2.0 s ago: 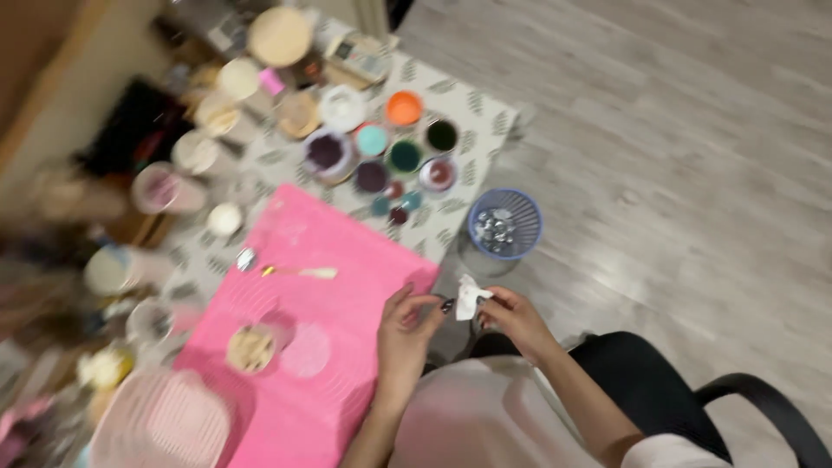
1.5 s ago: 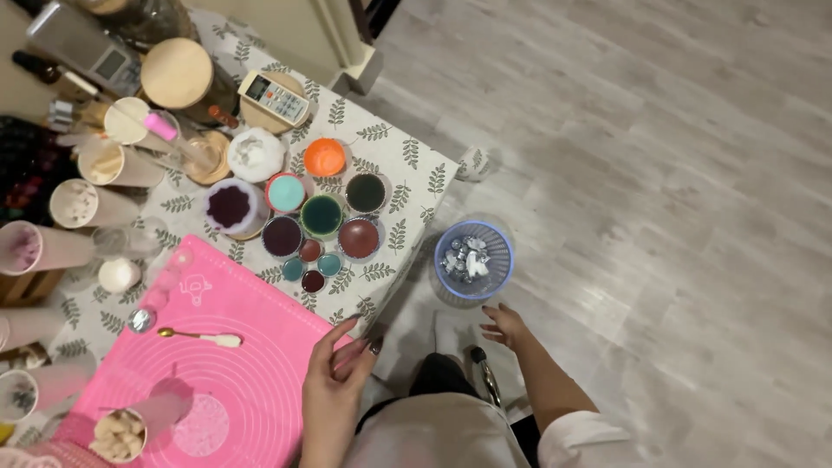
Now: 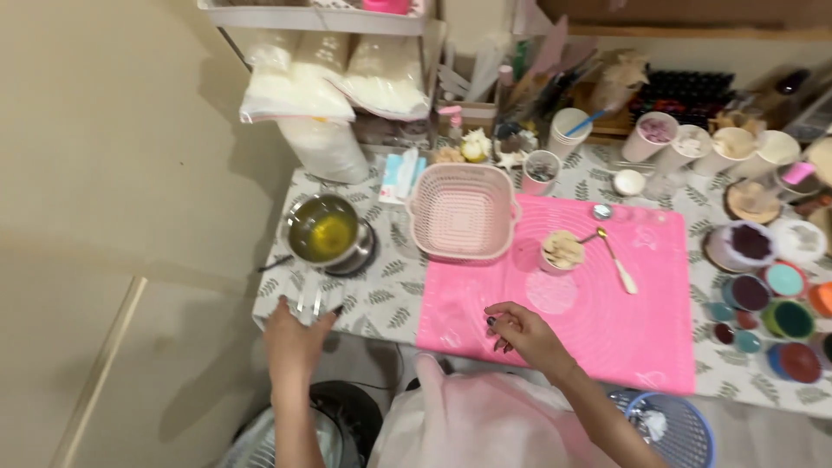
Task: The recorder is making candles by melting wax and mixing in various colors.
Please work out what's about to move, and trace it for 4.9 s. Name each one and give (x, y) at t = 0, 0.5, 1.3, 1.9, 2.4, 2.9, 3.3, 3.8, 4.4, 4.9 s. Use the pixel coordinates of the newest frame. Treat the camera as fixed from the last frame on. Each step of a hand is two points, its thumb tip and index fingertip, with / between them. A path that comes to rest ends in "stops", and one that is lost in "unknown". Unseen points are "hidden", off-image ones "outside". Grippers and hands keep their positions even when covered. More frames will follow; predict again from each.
small steel melting pot with handle: (322, 230) (319, 229) (338, 203) (611, 168) outside outside outside outside outside outside
orange candle mold cup: (823, 299) (823, 299) (823, 299) (823, 299) (823, 299) outside outside outside stops
left hand: (327, 314)/(284, 299) (322, 292)/(320, 304) (335, 276)/(331, 292) (579, 254)/(563, 270) outside outside outside (829, 316)/(822, 332) outside/(818, 332) outside/(813, 328)
right hand: (498, 322)/(489, 314) (596, 270)/(597, 270) (607, 323)/(601, 319) outside/(810, 398) outside outside outside outside outside outside

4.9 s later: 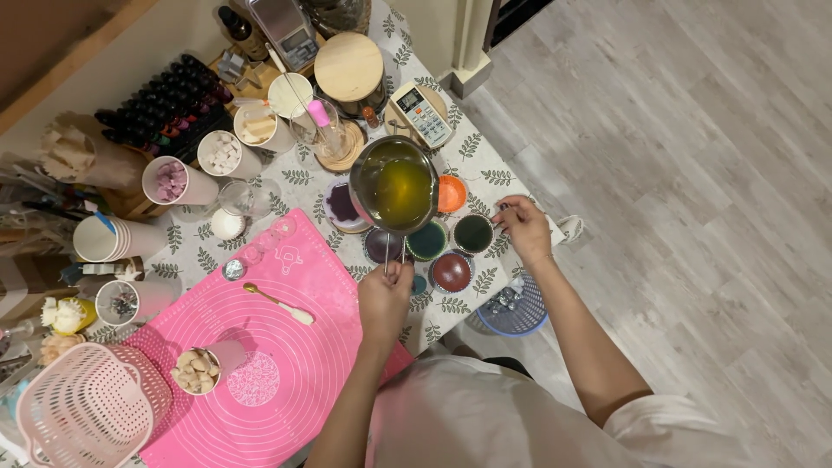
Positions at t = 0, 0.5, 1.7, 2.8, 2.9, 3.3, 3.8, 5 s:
left hand: (407, 266)/(398, 291) (412, 264)/(405, 288) (414, 261)/(409, 281) stops

